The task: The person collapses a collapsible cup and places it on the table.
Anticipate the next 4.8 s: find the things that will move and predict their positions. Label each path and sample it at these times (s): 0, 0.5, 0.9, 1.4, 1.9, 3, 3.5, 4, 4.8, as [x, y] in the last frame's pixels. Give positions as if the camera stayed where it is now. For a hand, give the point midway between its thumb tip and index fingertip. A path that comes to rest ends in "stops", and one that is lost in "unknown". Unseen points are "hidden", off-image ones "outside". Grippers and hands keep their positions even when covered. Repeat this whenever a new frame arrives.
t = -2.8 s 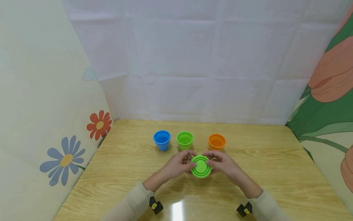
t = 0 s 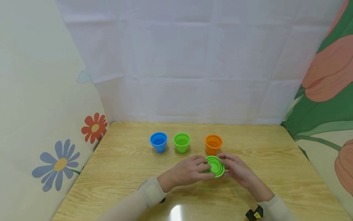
green collapsible cup: [215, 166] [218, 165] [220, 164] [222, 163] [225, 164] [234, 168] [234, 169] [236, 171] [236, 171]
left hand: [199, 172] [198, 164] [200, 160] [204, 162] [208, 163] [216, 165] [213, 165] [209, 163] [200, 150]
right hand: [204, 157] [209, 156] [211, 157] [213, 157] [217, 157] [225, 160] [225, 161] [227, 158] [218, 145]

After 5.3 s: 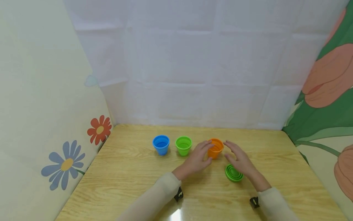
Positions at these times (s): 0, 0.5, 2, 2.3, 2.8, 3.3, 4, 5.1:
orange collapsible cup: [216, 148] [215, 149] [211, 155] [208, 159] [201, 166] [199, 173] [200, 172] [199, 170]
left hand: [201, 150] [200, 151] [197, 149] [195, 151] [187, 158] [185, 163] stops
right hand: [212, 148] [207, 149] [205, 151] [202, 153] [194, 158] [193, 165] stops

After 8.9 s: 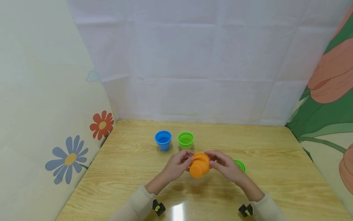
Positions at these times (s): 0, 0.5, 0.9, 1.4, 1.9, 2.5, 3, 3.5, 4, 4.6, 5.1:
left hand: [184, 156] [187, 159] [185, 156] [188, 159] [186, 159] [186, 159] [186, 159] [186, 157] [187, 159] [186, 164] [185, 166]
right hand: [195, 157] [194, 157] [194, 158] [194, 159] [193, 158] [193, 158] [194, 158] [194, 158] [194, 158] [193, 161] [191, 163]

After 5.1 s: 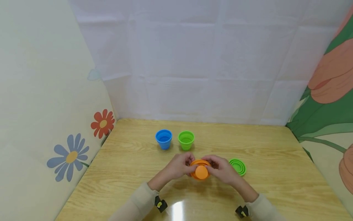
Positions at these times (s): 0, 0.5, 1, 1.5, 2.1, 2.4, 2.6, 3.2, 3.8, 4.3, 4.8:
orange collapsible cup: [201, 169] [202, 168] [202, 166] [202, 166] [202, 163] [203, 166] [202, 164] [202, 163] [202, 160] [202, 163] [203, 165]
left hand: [185, 165] [187, 164] [186, 162] [189, 161] [188, 159] [190, 161] [189, 160] stops

